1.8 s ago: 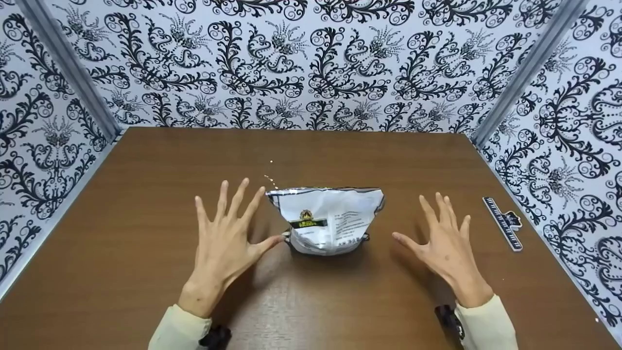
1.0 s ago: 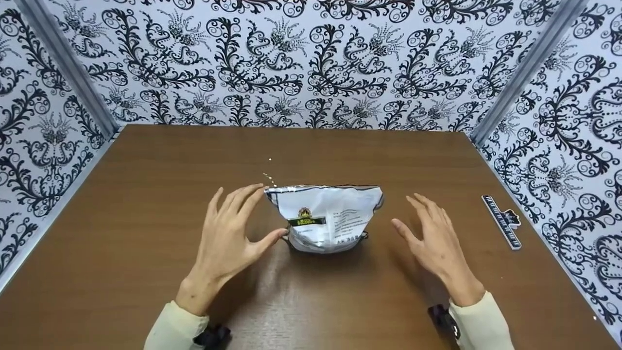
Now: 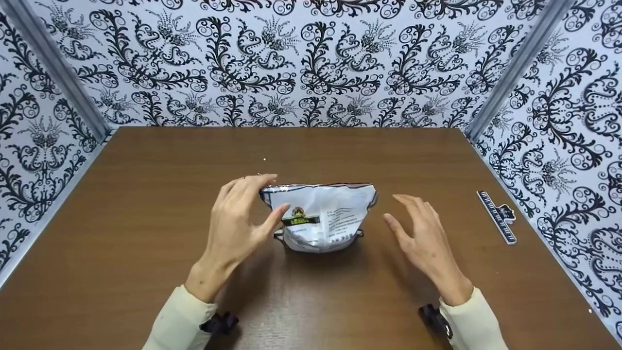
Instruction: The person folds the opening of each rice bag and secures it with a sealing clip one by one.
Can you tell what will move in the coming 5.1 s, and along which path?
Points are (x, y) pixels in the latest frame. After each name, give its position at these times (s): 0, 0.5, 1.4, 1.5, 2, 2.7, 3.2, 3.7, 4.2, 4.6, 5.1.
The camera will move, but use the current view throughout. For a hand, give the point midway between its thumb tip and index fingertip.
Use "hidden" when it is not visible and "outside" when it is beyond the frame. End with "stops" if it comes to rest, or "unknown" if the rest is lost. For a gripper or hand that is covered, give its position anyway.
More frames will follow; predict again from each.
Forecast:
white rice bag: (320, 217) (320, 217) (320, 217) (320, 217) (320, 217) (334, 220) stops
left hand: (283, 194) (294, 194) (315, 194) (315, 194) (322, 193) (336, 191) (346, 189) stops
right hand: (392, 209) (381, 212) (366, 219) (365, 218) (367, 212) (373, 205) (372, 205) (373, 208) (375, 211) stops

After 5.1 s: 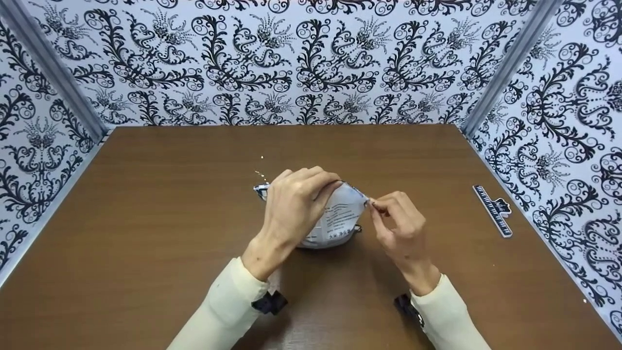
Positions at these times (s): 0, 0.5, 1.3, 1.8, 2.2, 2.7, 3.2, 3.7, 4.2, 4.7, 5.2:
right hand: (373, 207) (373, 206) (374, 195) (366, 191) (361, 192) (357, 191) (350, 191) stops

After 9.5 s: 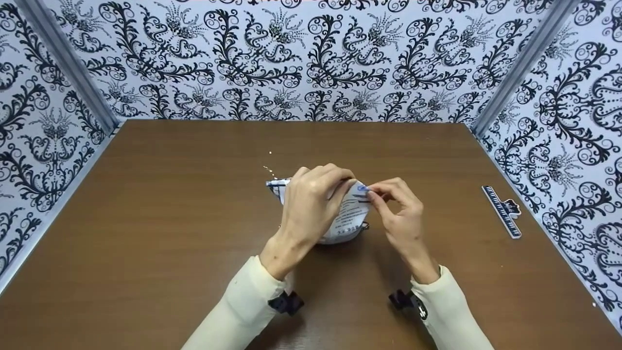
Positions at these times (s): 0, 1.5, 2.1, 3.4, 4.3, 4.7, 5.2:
right hand: (370, 194) (374, 197) (375, 200) (376, 202) (378, 203) (382, 204) (407, 193)

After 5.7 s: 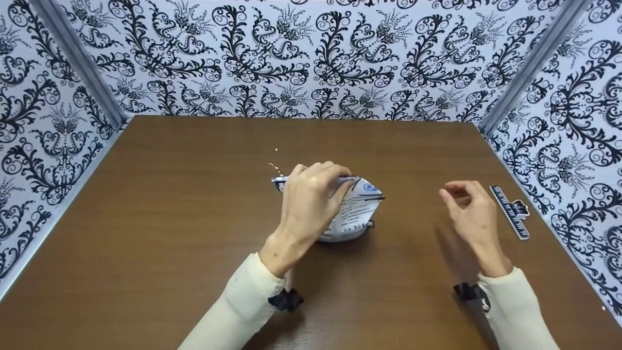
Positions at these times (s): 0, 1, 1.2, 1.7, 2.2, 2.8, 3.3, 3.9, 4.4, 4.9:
black and white sealing clip: (512, 212) (512, 212) (512, 212) (512, 212) (509, 208) (511, 211) (505, 211) (501, 212) (490, 207) (466, 192)
right hand: (444, 192) (485, 191) (494, 192) (509, 196) (517, 202) (524, 212) (520, 202) (511, 205) (494, 201) (481, 192)

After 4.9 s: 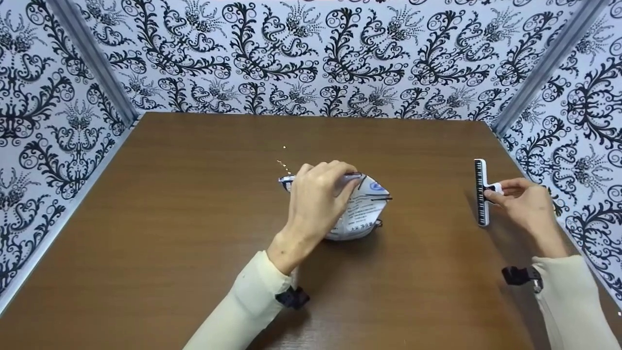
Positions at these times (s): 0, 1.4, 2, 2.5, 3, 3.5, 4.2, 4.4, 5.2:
black and white sealing clip: (483, 193) (442, 194) (433, 201) (423, 205) (415, 211) (410, 212) (406, 208) (405, 207) (401, 201)
right hand: (493, 192) (453, 197) (444, 205) (435, 210) (430, 218) (423, 218) (419, 215) (418, 215) (413, 207)

